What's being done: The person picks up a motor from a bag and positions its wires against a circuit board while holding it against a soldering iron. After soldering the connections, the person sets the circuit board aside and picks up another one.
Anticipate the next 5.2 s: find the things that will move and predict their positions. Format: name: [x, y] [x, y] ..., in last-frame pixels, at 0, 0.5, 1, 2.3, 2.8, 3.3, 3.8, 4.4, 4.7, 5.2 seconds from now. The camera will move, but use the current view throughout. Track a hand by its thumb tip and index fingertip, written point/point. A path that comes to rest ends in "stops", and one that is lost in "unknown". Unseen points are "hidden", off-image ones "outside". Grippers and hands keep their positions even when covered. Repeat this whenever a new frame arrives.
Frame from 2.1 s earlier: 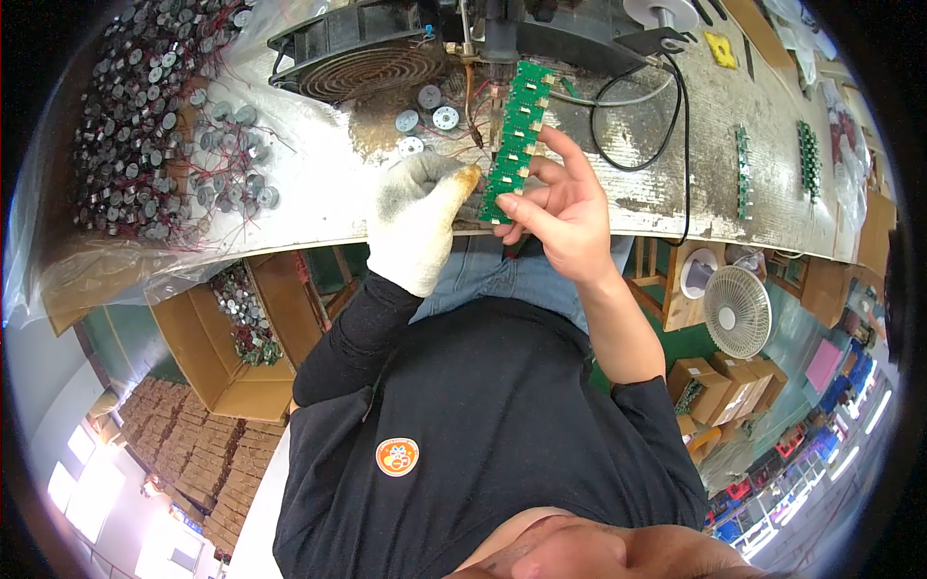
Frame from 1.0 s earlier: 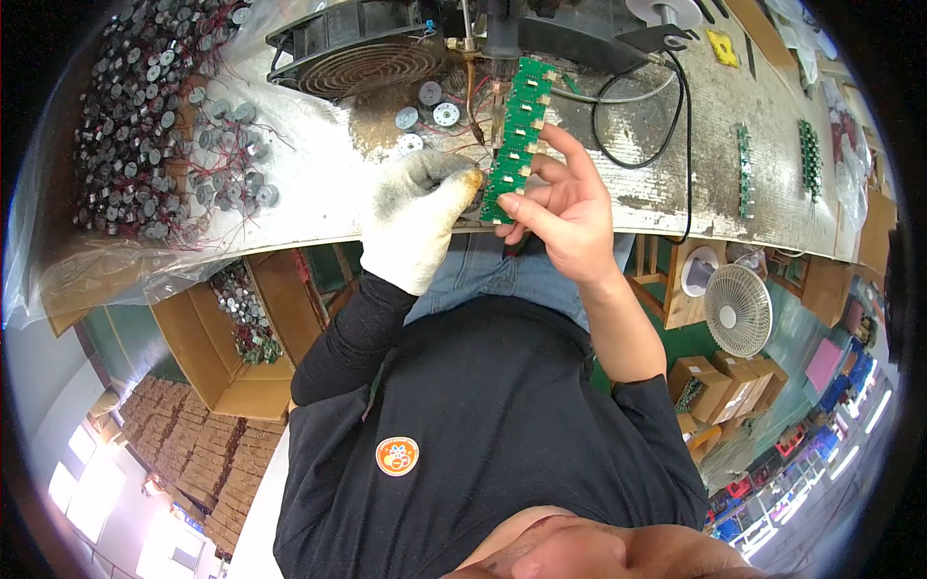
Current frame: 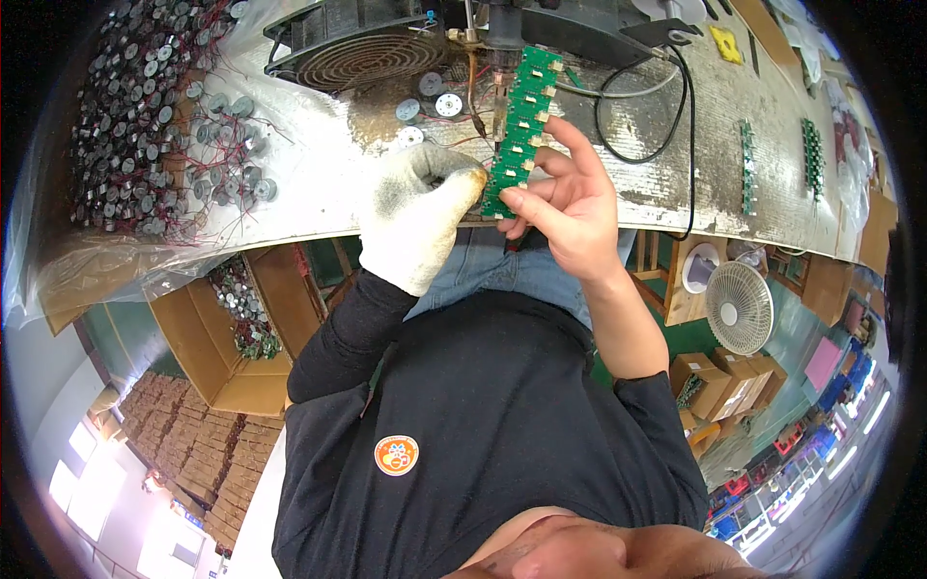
green circuit board strip: [521, 133] [521, 134] [522, 136] [527, 119] [540, 114] [538, 115] [524, 110] [527, 113] [527, 107] [528, 105]
small round motor with wires: hidden hidden hidden hidden [262, 187] [265, 190] [320, 177] [398, 165] stops
left hand: [471, 173]/[476, 174] [470, 175]/[473, 177] [473, 176]/[475, 178] [426, 173]/[409, 147] [238, 181]/[211, 170] [238, 166]/[229, 155] [396, 170]/[398, 149] [476, 176]/[479, 179] [473, 172]/[476, 174] [471, 167]/[474, 170]
right hand: [513, 198]/[540, 117] [513, 197]/[538, 118] [511, 198]/[539, 120] [519, 177]/[545, 108] [531, 164]/[556, 102] [531, 166]/[556, 105] [516, 180]/[546, 102] [520, 183]/[536, 118] [520, 180]/[538, 115] [518, 177]/[536, 111]

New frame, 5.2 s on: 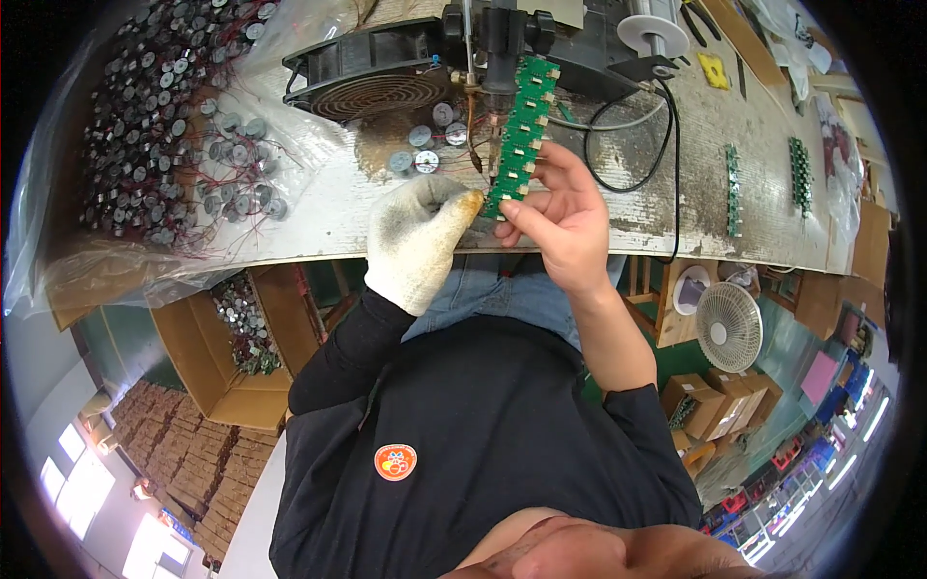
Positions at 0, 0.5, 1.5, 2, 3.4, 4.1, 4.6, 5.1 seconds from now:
green circuit board strip: [521, 139] [519, 143] [520, 144] [537, 134] [532, 135] [525, 135] [531, 127] [532, 120]
left hand: [468, 197]/[470, 199] [471, 202]/[470, 207] [467, 191]/[466, 199] [443, 219]/[422, 171] [332, 183]/[335, 169] [477, 204]/[481, 205] [469, 194]/[476, 196] [463, 188]/[470, 188]
right hand: [511, 206]/[529, 144] [511, 209]/[527, 150] [510, 212]/[528, 152] [524, 197]/[545, 143] [521, 194]/[541, 142] [519, 200]/[533, 140] [520, 191]/[538, 132] [520, 184]/[539, 126]

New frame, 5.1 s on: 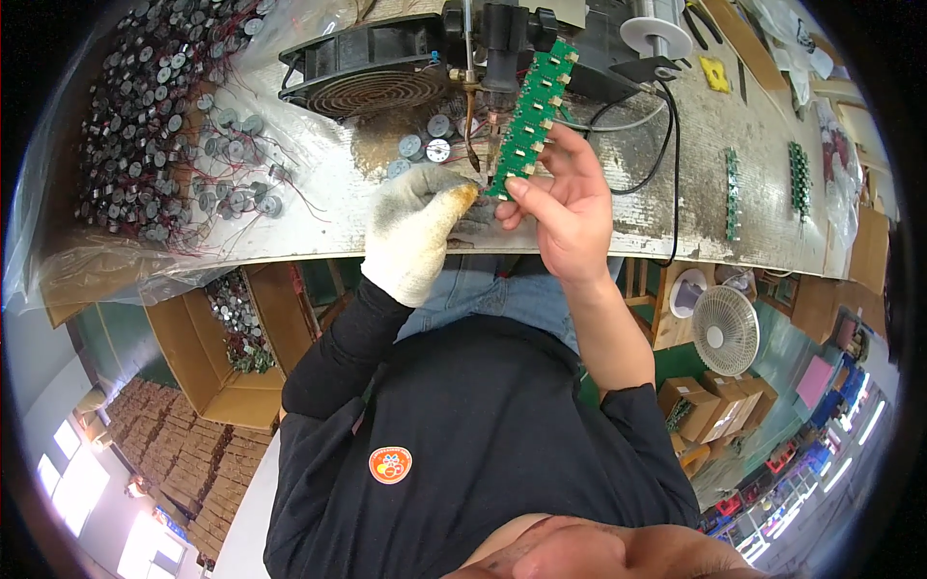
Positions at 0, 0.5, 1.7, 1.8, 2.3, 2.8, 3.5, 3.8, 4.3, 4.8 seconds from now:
green circuit board strip: [532, 120] [529, 129] [532, 135] [533, 145] [612, 284] [636, 195] [643, 124] [632, 126] [655, 142] [679, 141]
left hand: [460, 188]/[467, 188] [463, 193]/[467, 195] [465, 193]/[470, 196] [457, 211]/[455, 212] [589, 267]/[615, 239] [665, 219]/[662, 186] [648, 139]/[650, 127] [649, 145]/[661, 139] [683, 160]/[689, 158] [681, 153]/[680, 141]
right hand: [518, 185]/[538, 126] [514, 192]/[534, 135] [516, 198]/[538, 141] [519, 207]/[535, 149] [588, 348]/[612, 289] [705, 206]/[695, 205] [681, 131]/[665, 125] [661, 130]/[651, 129] [698, 159]/[685, 153] [698, 142]/[682, 126]

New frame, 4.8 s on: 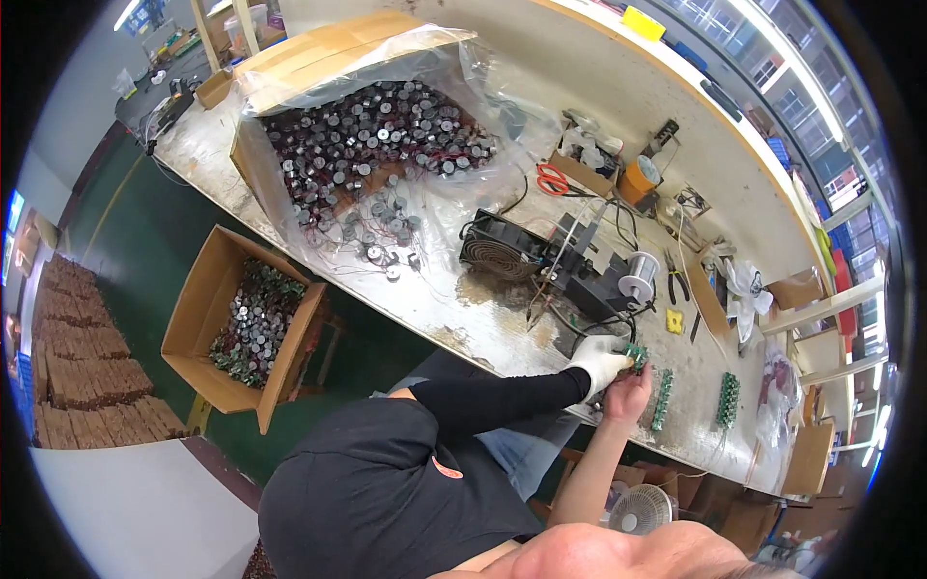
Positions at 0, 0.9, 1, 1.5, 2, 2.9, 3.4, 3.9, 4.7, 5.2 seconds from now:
green circuit board strip: [634, 356] [612, 357] [612, 359] [221, 308] hidden hidden hidden hidden hidden hidden
green circuit board strip: [662, 400] [662, 400] [662, 400] [662, 400] [662, 400] [662, 400] [665, 393] [635, 416] [538, 385] [512, 373]
small round motor with wires: hidden hidden hidden hidden hidden hidden hidden [435, 280] [464, 312] [469, 313]
left hand: [633, 359]/[635, 354] [612, 376]/[615, 373] [616, 379]/[618, 373] [236, 297]/[238, 300] [319, 285]/[313, 277] [368, 243]/[364, 231] [376, 188]/[377, 183] [442, 256]/[441, 253] [495, 342]/[492, 340] [505, 339]/[502, 344]
right hand: [648, 361]/[640, 349] [620, 396]/[650, 387] [646, 409]/[655, 401] [606, 369]/[603, 363] [607, 390]/[610, 384] [616, 443]/[616, 442] [659, 399]/[676, 396] [651, 407]/[642, 397] [540, 381]/[546, 373] [519, 367]/[526, 360]

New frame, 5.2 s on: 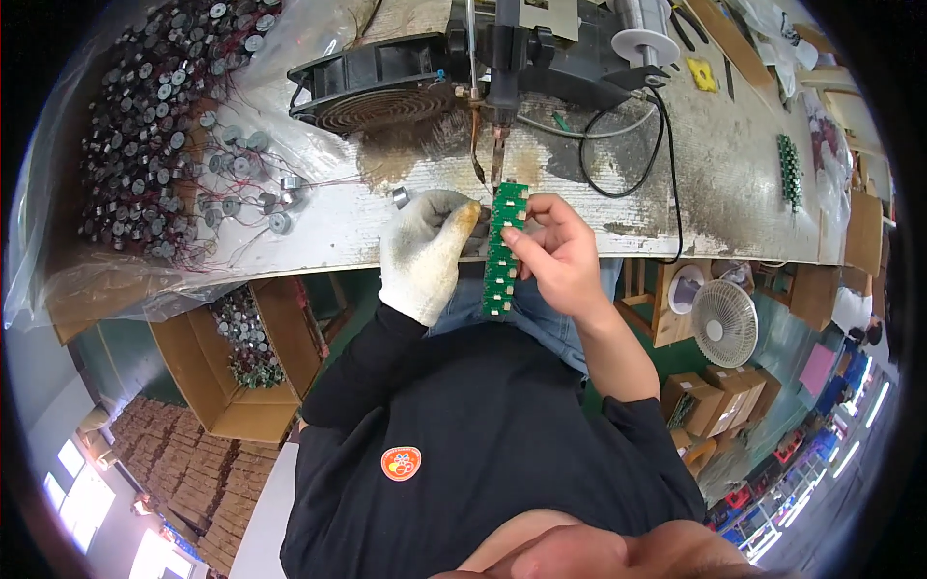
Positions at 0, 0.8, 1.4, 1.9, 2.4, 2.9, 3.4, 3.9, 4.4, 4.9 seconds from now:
green circuit board strip: [504, 250] [502, 246] [501, 252] [504, 252] [501, 252] [529, 219] [517, 218] [503, 229] stops
small round motor with wires: [400, 195] [400, 192] [402, 192] [402, 192] [399, 189] [420, 180] stops
small round motor with wires: [291, 181] [291, 181] [291, 181] [291, 181] [291, 181] [291, 181] [317, 191] [396, 199] stops
left hand: [469, 208]/[470, 210] [466, 196]/[469, 196] [469, 203]/[468, 204] [477, 204]/[472, 207] [474, 208]/[468, 206] [348, 202]/[334, 170] [376, 202]/[373, 192] [470, 209]/[472, 211] [469, 201]/[472, 201] [467, 209]/[472, 206]
right hand: [510, 235]/[515, 218] [508, 236]/[513, 218] [506, 241]/[513, 224] [506, 243]/[513, 226] [504, 242]/[511, 223] [531, 217]/[536, 180] [522, 227]/[530, 179] [512, 244]/[515, 192] [510, 243]/[515, 187] [508, 250]/[513, 195]

